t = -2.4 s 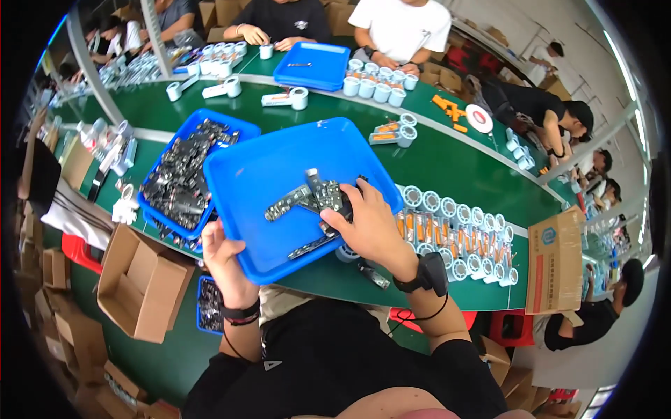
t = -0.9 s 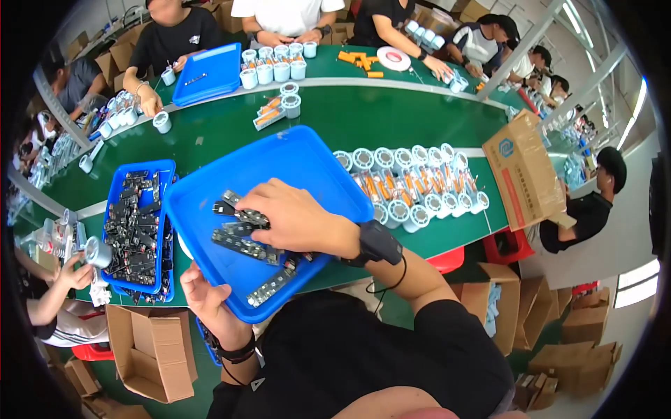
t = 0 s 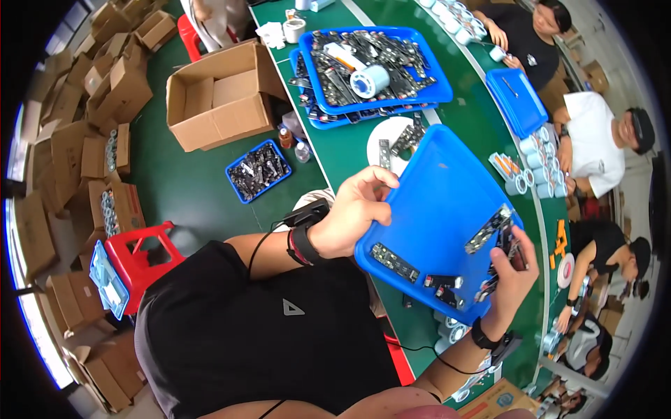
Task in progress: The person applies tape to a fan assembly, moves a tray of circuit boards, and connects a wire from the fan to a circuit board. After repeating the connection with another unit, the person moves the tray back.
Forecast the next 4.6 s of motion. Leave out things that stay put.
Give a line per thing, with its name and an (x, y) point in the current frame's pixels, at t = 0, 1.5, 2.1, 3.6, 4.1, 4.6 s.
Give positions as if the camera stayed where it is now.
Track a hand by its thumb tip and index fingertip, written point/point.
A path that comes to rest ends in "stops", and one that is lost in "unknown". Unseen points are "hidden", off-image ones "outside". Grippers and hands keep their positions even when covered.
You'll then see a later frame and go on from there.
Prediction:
blue plastic tray: (440, 222) (419, 194) (414, 197) (431, 190) (431, 187) (435, 184)
light blue handheld fan assembly: (362, 76) (375, 60) (536, 220) (549, 200) stops
bunch of black circuit boards: (501, 243) (461, 170) stops
left hand: (392, 222)/(398, 187) (352, 189)/(354, 168) (350, 189)/(352, 169) (371, 202)/(385, 183) (382, 212)/(398, 197) (397, 208)/(412, 188)
right hand: (493, 250)/(511, 227) (365, 81)/(385, 63) (547, 219)/(536, 223) (450, 228)/(459, 217) (483, 222)/(495, 210) (495, 216)/(503, 202)

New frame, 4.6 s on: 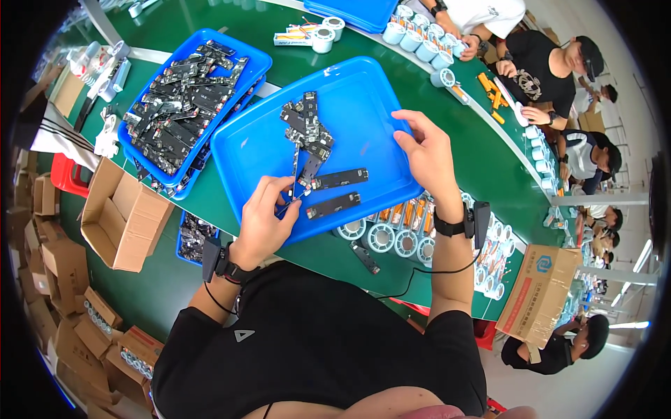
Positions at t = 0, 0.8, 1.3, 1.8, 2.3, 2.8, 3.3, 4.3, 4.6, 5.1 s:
blue plastic tray: (320, 149) (277, 166) (279, 173) (279, 173) (279, 173) (287, 173) (281, 183) (267, 165) (259, 159) (239, 145)
bunch of black circuit boards: (308, 131) (308, 131) (251, 172) (229, 170) (227, 175) (226, 187) (248, 177) (307, 145) (313, 130) (292, 139)
left hand: (296, 207)/(293, 182) (293, 207)/(288, 181) (273, 185)/(254, 161) (257, 209)/(247, 191) (240, 216)/(227, 191) (242, 240)/(227, 229) (240, 240)/(231, 221) (260, 242)/(234, 216) (250, 235)/(226, 212) (233, 216)/(206, 194)
right hand: (396, 136)/(394, 117) (344, 118)/(346, 98) (296, 183)/(302, 158) (249, 174)/(259, 137) (241, 201)/(245, 152) (251, 201)/(242, 161) (270, 185)/(264, 150) (314, 157)/(327, 116) (312, 148)/(322, 107) (290, 158)/(304, 115)

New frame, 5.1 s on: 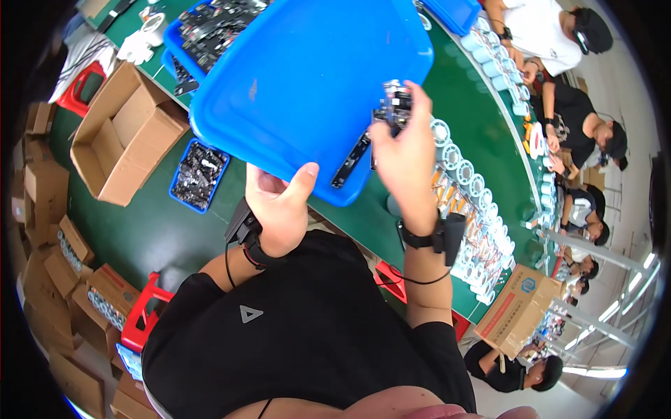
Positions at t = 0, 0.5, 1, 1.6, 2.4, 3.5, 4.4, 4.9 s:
blue plastic tray: (312, 89) (324, 76) (344, 66) (310, 21) (188, 30) (112, 176) (122, 130) (122, 130)
bunch of black circuit boards: (394, 106) (366, 113) (378, 111) (389, 134) (375, 152) stops
left hand: (311, 165)/(279, 132) (309, 148)/(280, 123) (322, 127)/(297, 108) (268, 68)/(250, 52) (131, 77)/(132, 66) (130, 179)/(134, 175) (277, 192)/(280, 186) (338, 190)/(340, 180)
right hand: (383, 124)/(409, 88) (356, 137)/(383, 92) (364, 128)/(396, 86) (376, 145)/(404, 112) (352, 194)/(352, 188) (347, 202)/(346, 199) (329, 200)/(333, 189) (336, 192)/(341, 183)

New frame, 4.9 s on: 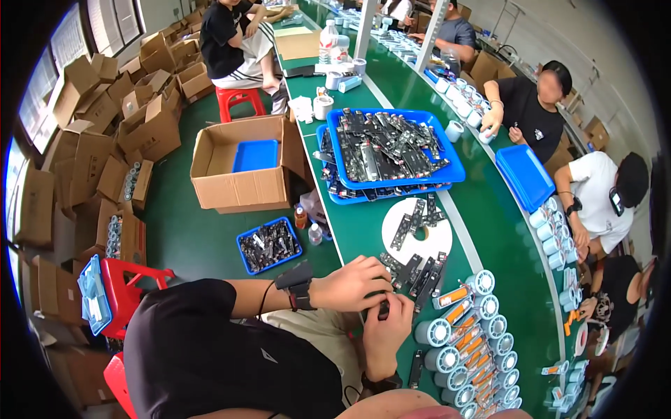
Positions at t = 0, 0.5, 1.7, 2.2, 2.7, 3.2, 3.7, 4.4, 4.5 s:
blue plastic tray: (256, 156) (256, 156) (256, 156) (256, 156) (256, 156) (338, 78) (261, 68) (267, 79) (298, 74)
left hand: (381, 298)/(388, 290) (382, 295)/(389, 290) (384, 296)/(385, 292) (330, 214)/(330, 201) (261, 84)/(264, 95) (319, 84)/(319, 83) (256, 85)/(259, 84) (259, 116)/(260, 113) (261, 108)/(261, 106)

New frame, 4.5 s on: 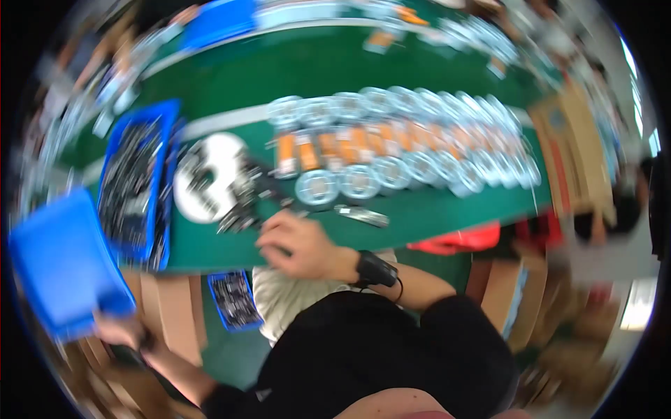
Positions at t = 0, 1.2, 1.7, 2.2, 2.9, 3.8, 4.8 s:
blue plastic tray: (69, 264) (494, 237) hidden hidden hidden hidden hidden
left hand: (98, 306)/(97, 304) (376, 237)/(385, 224) (382, 262)/(390, 250) (382, 264)/(384, 256) (270, 223)/(261, 206) (298, 177)/(297, 168) (280, 159)/(291, 147)
right hand: (269, 250)/(261, 240) (487, 247)/(484, 246) (564, 244)/(564, 248) unknown

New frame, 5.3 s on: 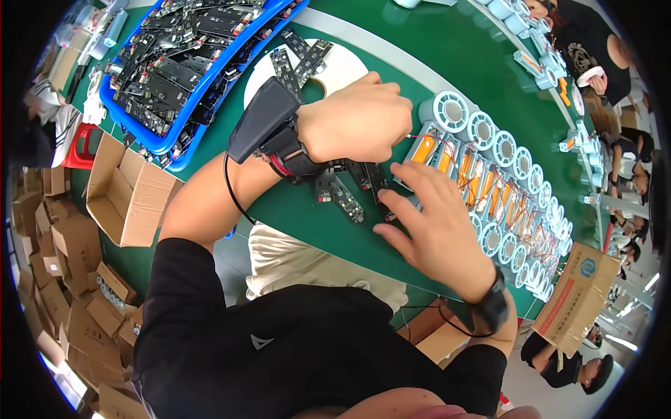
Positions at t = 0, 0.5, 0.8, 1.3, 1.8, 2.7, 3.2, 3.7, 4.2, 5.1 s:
black circuit board: hidden (404, 119) (449, 128) (401, 73) (433, 125) (430, 123) (431, 120) (429, 123) (423, 111) (418, 135)
left hand: (375, 136)/(381, 136) (399, 124)/(412, 121) (425, 108)/(436, 90) (413, 94)/(419, 104) (432, 135)/(441, 131) (431, 126)/(442, 112) (430, 129)/(439, 116) (428, 132)/(434, 120) (426, 127)/(429, 116) (427, 147)/(439, 126)
right hand: (397, 219)/(394, 187) (414, 172)/(422, 154) (466, 146)/(470, 134) (446, 157)/(443, 139) (439, 138)/(438, 134) (447, 131)/(450, 125) (444, 129)/(450, 125) (440, 130)/(447, 120) (452, 139)/(457, 122) (453, 142)/(451, 134)

